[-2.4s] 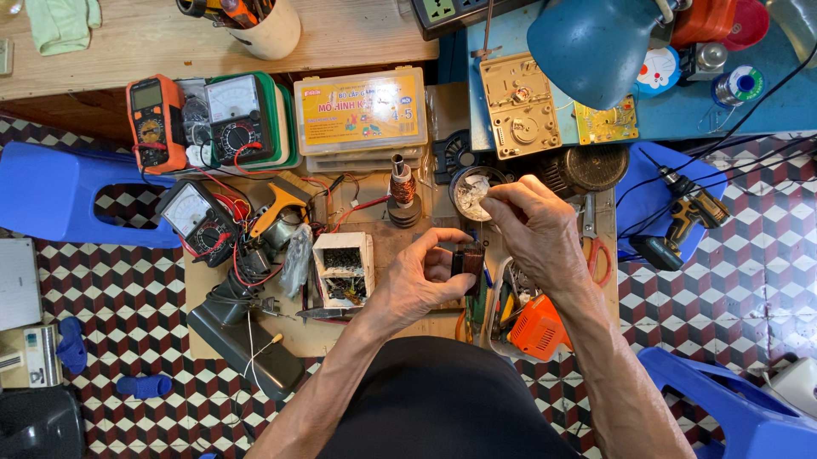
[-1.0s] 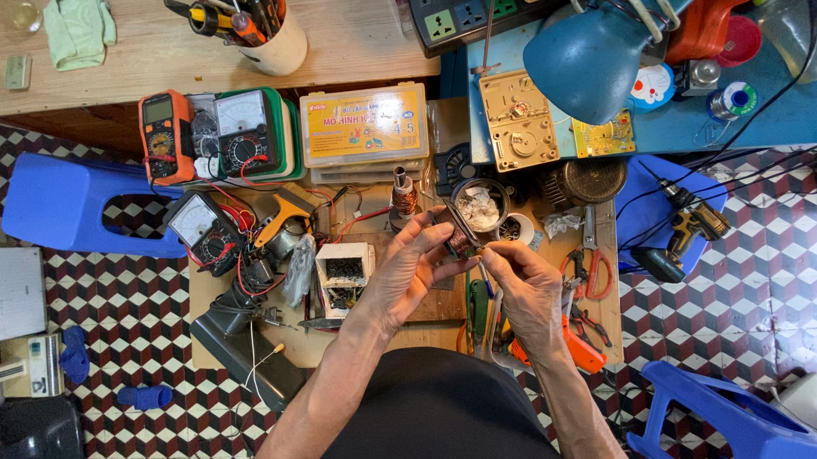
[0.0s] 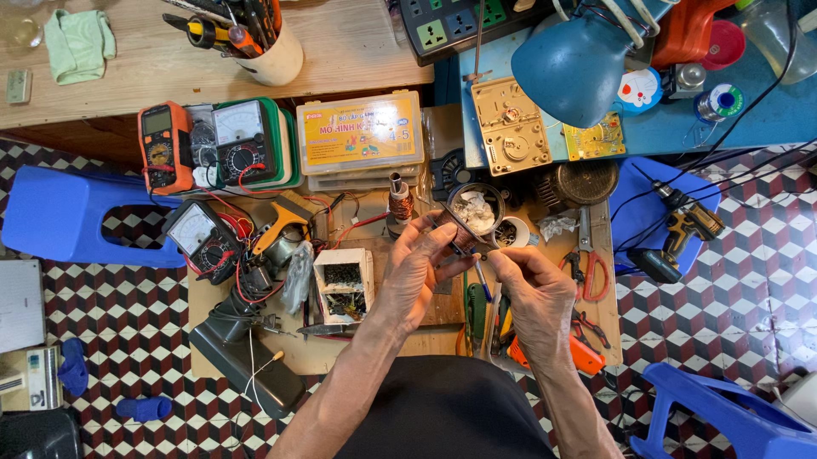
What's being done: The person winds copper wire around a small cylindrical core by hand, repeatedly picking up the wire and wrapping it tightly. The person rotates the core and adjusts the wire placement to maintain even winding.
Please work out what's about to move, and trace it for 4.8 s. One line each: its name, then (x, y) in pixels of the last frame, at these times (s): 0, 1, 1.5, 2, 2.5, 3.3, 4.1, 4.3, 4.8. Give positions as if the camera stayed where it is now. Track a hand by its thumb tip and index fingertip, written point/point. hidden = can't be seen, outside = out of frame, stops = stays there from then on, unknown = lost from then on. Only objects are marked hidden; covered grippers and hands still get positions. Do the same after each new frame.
small black bobbin wound with copper wire: (460, 236) (453, 235) (449, 231) (447, 231) (446, 226) (426, 232) (473, 287) stops
left hand: (447, 233)/(441, 215) (445, 233)/(437, 217) (438, 232)/(428, 215) (438, 233)/(426, 215) (445, 234)/(422, 211) (440, 238)/(418, 208) (476, 308)/(469, 261) (474, 306)/(469, 261) (470, 300)/(465, 259)
right hand: (497, 259)/(494, 256) (499, 251)/(495, 250) (489, 248)/(482, 241) (477, 251)/(472, 238) (482, 248)/(477, 237) (474, 276)/(467, 268) (498, 219)/(501, 210) (497, 219)/(499, 212) (493, 213)/(495, 207)

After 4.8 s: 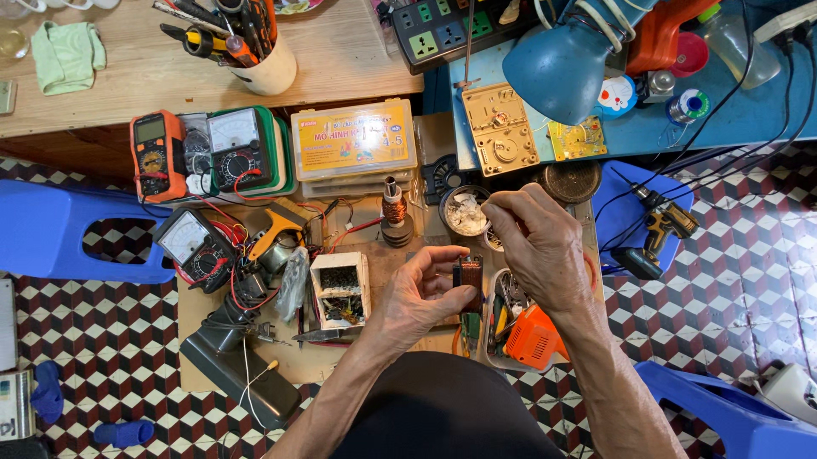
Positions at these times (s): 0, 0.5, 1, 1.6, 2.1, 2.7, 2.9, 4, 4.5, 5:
small black bobbin wound with copper wire: (468, 277) (468, 277) (469, 276) (467, 275) (450, 243) (450, 238) (450, 238) (447, 234) stops
left hand: (469, 294)/(461, 257) (470, 294)/(460, 256) (471, 301)/(464, 261) (468, 300)/(465, 259) (433, 239)/(435, 221) (430, 232)/(442, 231) (429, 232)/(441, 231) (439, 235)/(429, 224) (450, 239)/(422, 211) (453, 249)/(439, 221)
right hand: (488, 209)/(490, 203) (486, 212)/(488, 209) (487, 227)/(490, 224) (482, 256)/(479, 253) (482, 255)/(476, 250) (484, 248)/(481, 243) (484, 243)/(481, 240) (484, 243)/(482, 242) (476, 246)/(469, 251) (470, 251)/(468, 262)

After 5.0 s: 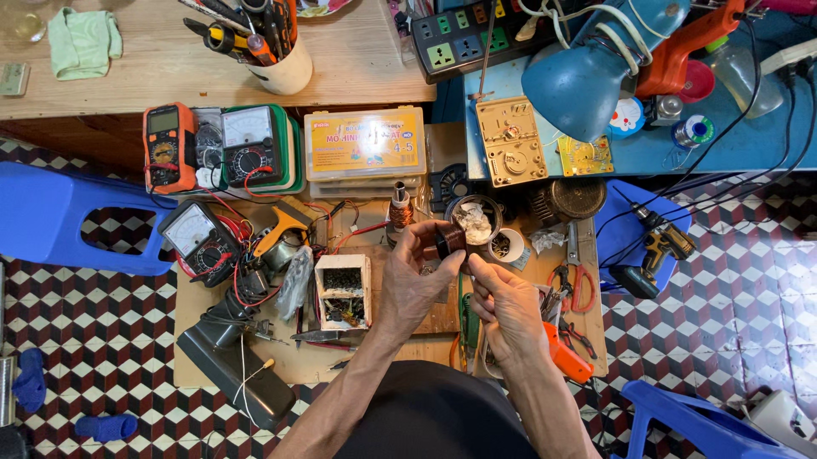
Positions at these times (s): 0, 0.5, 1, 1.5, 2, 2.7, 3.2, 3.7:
small black bobbin wound with copper wire: (449, 241) (435, 221) (508, 212) (507, 256) (489, 275) (478, 289) (486, 294) (482, 288)
left hand: (459, 256)/(446, 228) (444, 237)/(432, 204) (513, 244)/(514, 181) (513, 275)/(502, 237) (498, 295)/(481, 260) (485, 310)/(475, 274) (494, 321)/(487, 281) (490, 313)/(481, 274)
right hand: (476, 259)/(472, 270) (471, 293)/(463, 290) (592, 354)/(598, 338) (566, 276)/(564, 261) (520, 260)/(516, 250) (497, 267)/(496, 259) (502, 266)/(498, 263) (501, 250)/(498, 247)

